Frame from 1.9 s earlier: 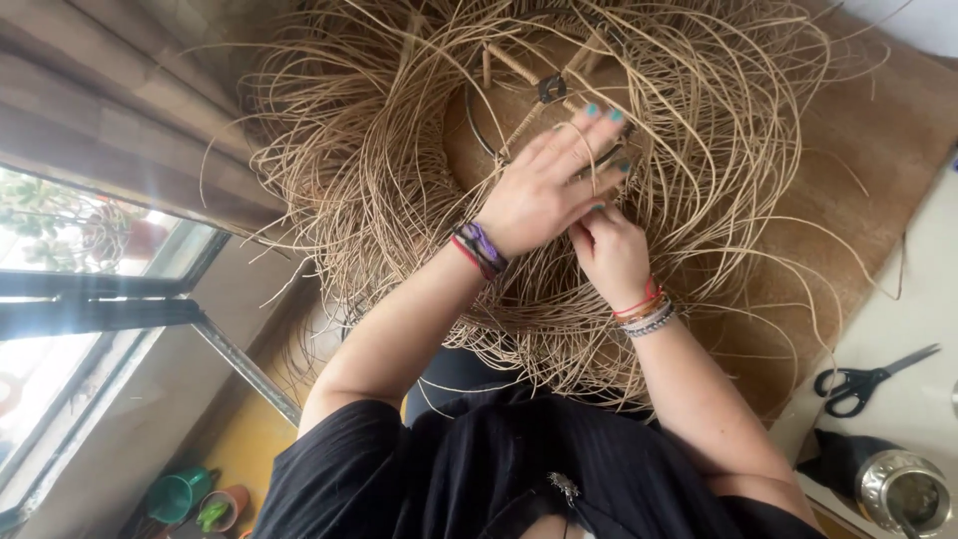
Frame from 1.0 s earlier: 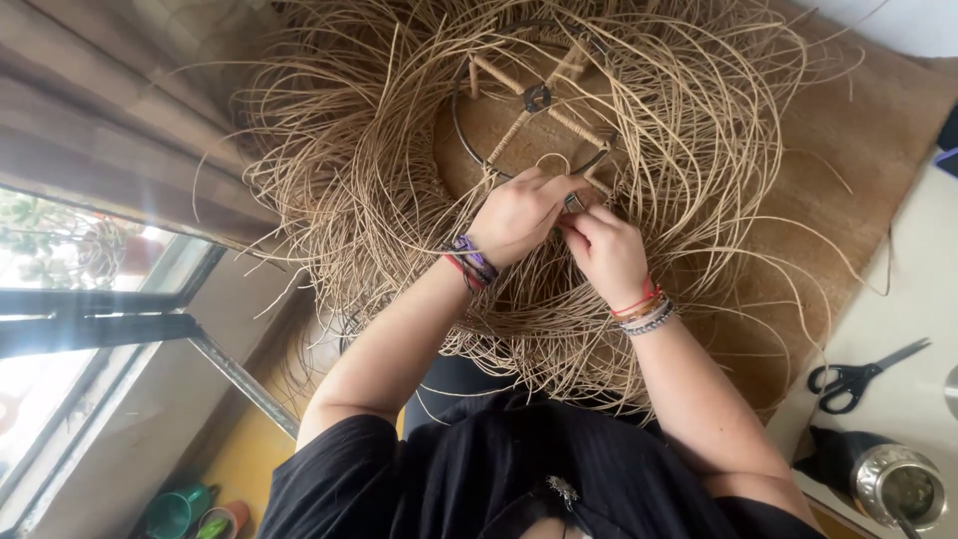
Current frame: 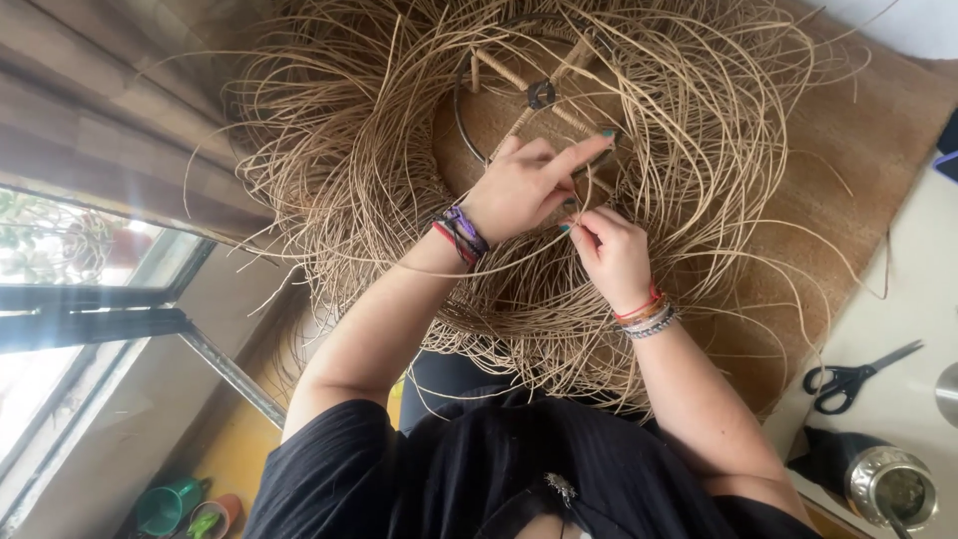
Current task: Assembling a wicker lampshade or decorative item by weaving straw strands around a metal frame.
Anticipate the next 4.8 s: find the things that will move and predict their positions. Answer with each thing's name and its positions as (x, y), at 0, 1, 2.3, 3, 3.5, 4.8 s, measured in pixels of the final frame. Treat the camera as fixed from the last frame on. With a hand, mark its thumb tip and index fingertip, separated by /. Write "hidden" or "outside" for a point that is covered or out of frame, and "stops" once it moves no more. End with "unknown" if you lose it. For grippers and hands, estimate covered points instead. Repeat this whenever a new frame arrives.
straw strand: (560, 235) (504, 186) (543, 179) (540, 208) (536, 216) (480, 184)
left hand: (571, 192)/(603, 136) (411, 237)/(428, 223) (542, 124)/(538, 133) (538, 245)/(533, 243) (474, 185)/(459, 163) (468, 193)/(477, 220)
right hand: (570, 222)/(569, 224) (564, 223)/(553, 223) (557, 226)/(554, 231) (548, 237)/(529, 227) (531, 247)/(520, 266) (508, 179)/(508, 169)

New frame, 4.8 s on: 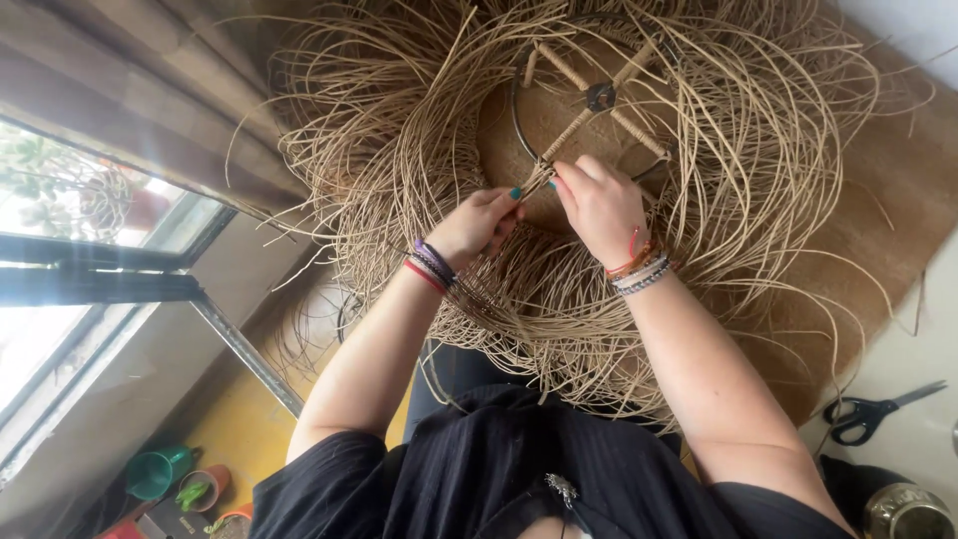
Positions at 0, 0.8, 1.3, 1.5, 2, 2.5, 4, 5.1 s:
straw strand: hidden hidden (617, 351) (725, 314) (678, 353) (641, 349) (631, 339) (700, 291)
left hand: (515, 191)/(521, 219) (551, 289)/(553, 288) (599, 360)/(597, 360) (573, 397)/(576, 398) (687, 345)/(703, 337) (606, 388)/(604, 380) (619, 331)/(636, 282) (556, 264)/(546, 275)
right hand: (556, 181)/(557, 170) (646, 237)/(617, 223) (667, 352)/(644, 313) (819, 300)/(797, 273) (636, 397)/(629, 413) (676, 337)/(674, 356) (642, 344)/(648, 311) (828, 356)/(762, 314)

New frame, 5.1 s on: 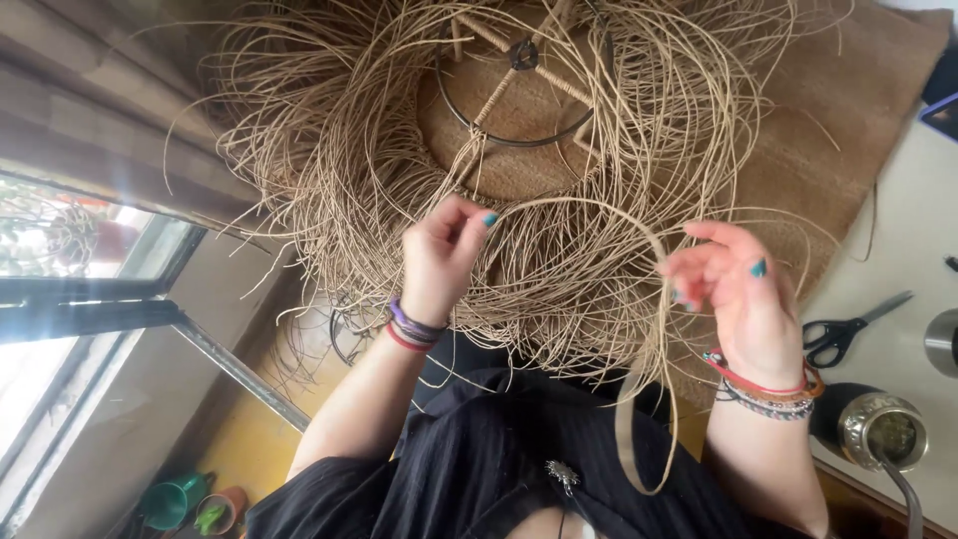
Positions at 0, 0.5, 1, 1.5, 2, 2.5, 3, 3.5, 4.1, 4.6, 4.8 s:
straw strand: (629, 219) (629, 485) (631, 449) (562, 210) (537, 267) (549, 225) (496, 305) (543, 278) (578, 270) (571, 271) (553, 274)
left hand: (491, 216)/(484, 229) (598, 302)/(598, 300) (564, 285)/(558, 319) (522, 280)/(523, 299) (503, 261)/(517, 210) (428, 232)/(463, 255) (518, 282)/(532, 275) (591, 324)/(584, 332) (532, 284)/(543, 285) (516, 293)/(515, 277) (491, 265)/(499, 258)
right hand: (752, 259)/(693, 233) (576, 289)/(544, 262) (548, 292)/(529, 270) (617, 250)/(610, 252) (574, 263)/(556, 263) (638, 230)/(628, 225) (678, 203)/(679, 149) (563, 332)/(550, 335) (632, 252)/(611, 241) (638, 250)/(623, 251) (605, 263)/(591, 264)

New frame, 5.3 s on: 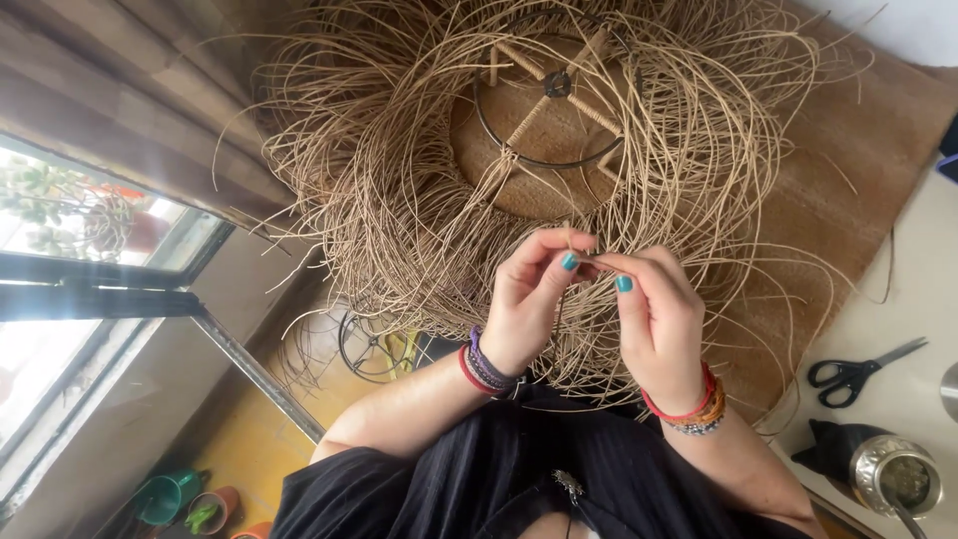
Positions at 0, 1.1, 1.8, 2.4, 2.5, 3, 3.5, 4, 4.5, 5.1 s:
straw strand: (588, 260) (578, 283) (591, 307) (556, 271) (555, 267) (550, 275) (549, 139) (561, 158) (584, 172) (584, 188)
left hand: (570, 252)/(592, 241) (482, 206)/(501, 215) (602, 325)/(601, 289) (489, 266)/(495, 268) (484, 262)/(490, 267) (469, 287)/(469, 285) (528, 295)/(553, 292) (558, 176)/(551, 147) (548, 210)/(574, 240) (608, 151)/(604, 149)
right hand: (630, 266)/(599, 258) (630, 304)/(612, 306) (624, 321)/(593, 320) (638, 284)/(615, 274) (634, 282)/(615, 275) (627, 252)/(603, 254) (598, 142)/(588, 133) (578, 152)/(573, 154) (602, 196)/(583, 190) (581, 207)/(578, 208)

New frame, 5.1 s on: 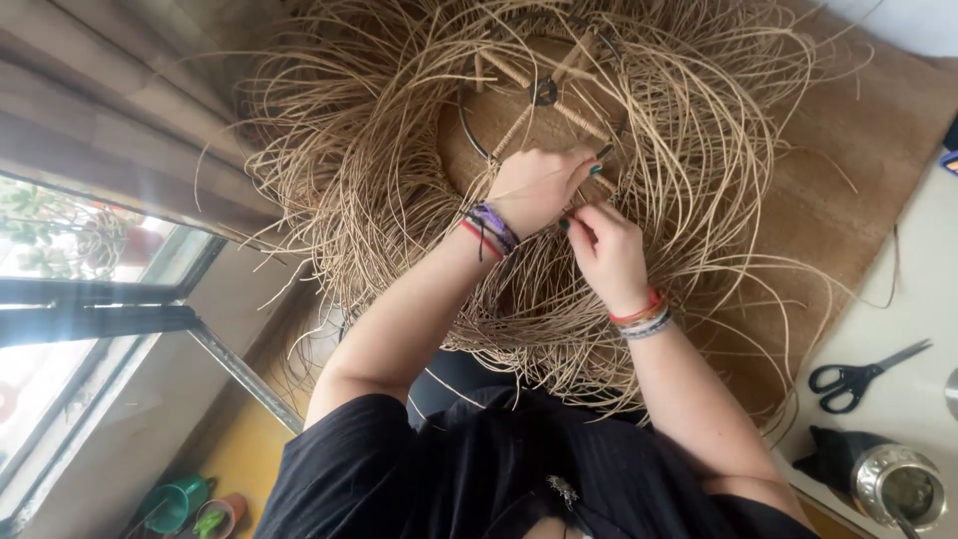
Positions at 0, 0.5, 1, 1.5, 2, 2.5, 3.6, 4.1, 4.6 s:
straw strand: (572, 202) (563, 190) (557, 194) (557, 184) (552, 180) (550, 187) (550, 193) (517, 193) (486, 187)
left hand: (594, 165)/(591, 162) (609, 45)/(612, 61) (514, 261)/(525, 250) (554, 208)/(556, 194) (545, 131)/(539, 139) (531, 101)/(523, 117) (556, 183)/(564, 193) (502, 211)/(509, 211) (389, 197)/(383, 183)
right hand: (570, 220)/(567, 222) (571, 223)/(558, 217) (561, 218)/(550, 215) (560, 216)/(547, 214) (566, 229)/(563, 221) (562, 236)/(561, 229) (556, 259)/(562, 259) (538, 182)/(534, 169) (506, 178)/(506, 167)

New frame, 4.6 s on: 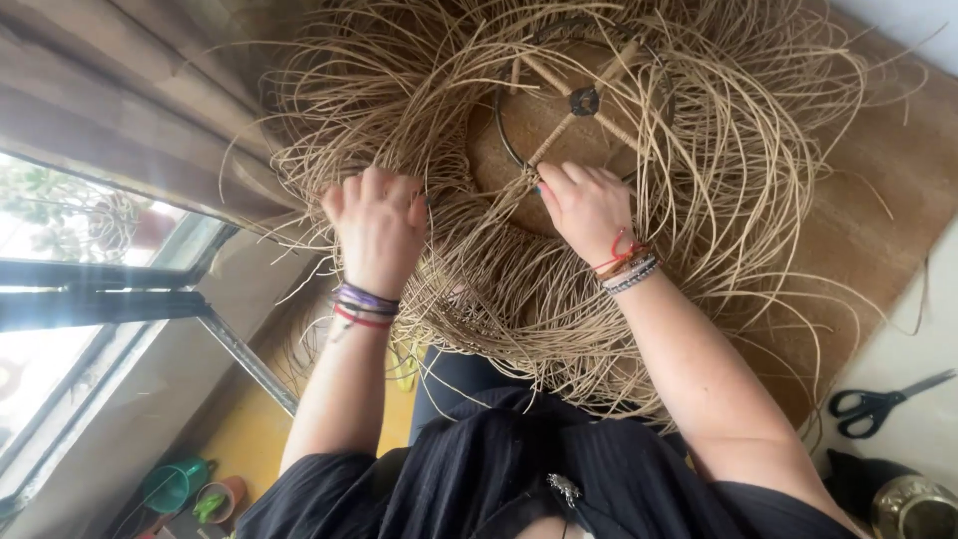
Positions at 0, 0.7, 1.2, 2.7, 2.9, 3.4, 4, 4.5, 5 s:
straw strand: (516, 195) (541, 208) hidden hidden hidden hidden hidden hidden hidden
straw strand: hidden (635, 286) (656, 339) (625, 307) (625, 325) (595, 334) (617, 320) (612, 305) (604, 283)
left hand: (419, 201)/(414, 187) (617, 298)/(619, 283) (578, 319)/(580, 328) (628, 383)/(646, 379) (527, 321)/(537, 320) (540, 313)/(542, 323) (556, 330)/(558, 336) (521, 312)/(545, 307) (406, 295)/(449, 251)
right hand: (538, 187)/(538, 175) (657, 302)/(647, 277) (780, 276)/(747, 249) (653, 316)/(635, 312) (733, 312)/(731, 305) (649, 294)/(650, 291) (695, 293)/(694, 285) (692, 281)/(692, 271) (699, 272)/(698, 272)

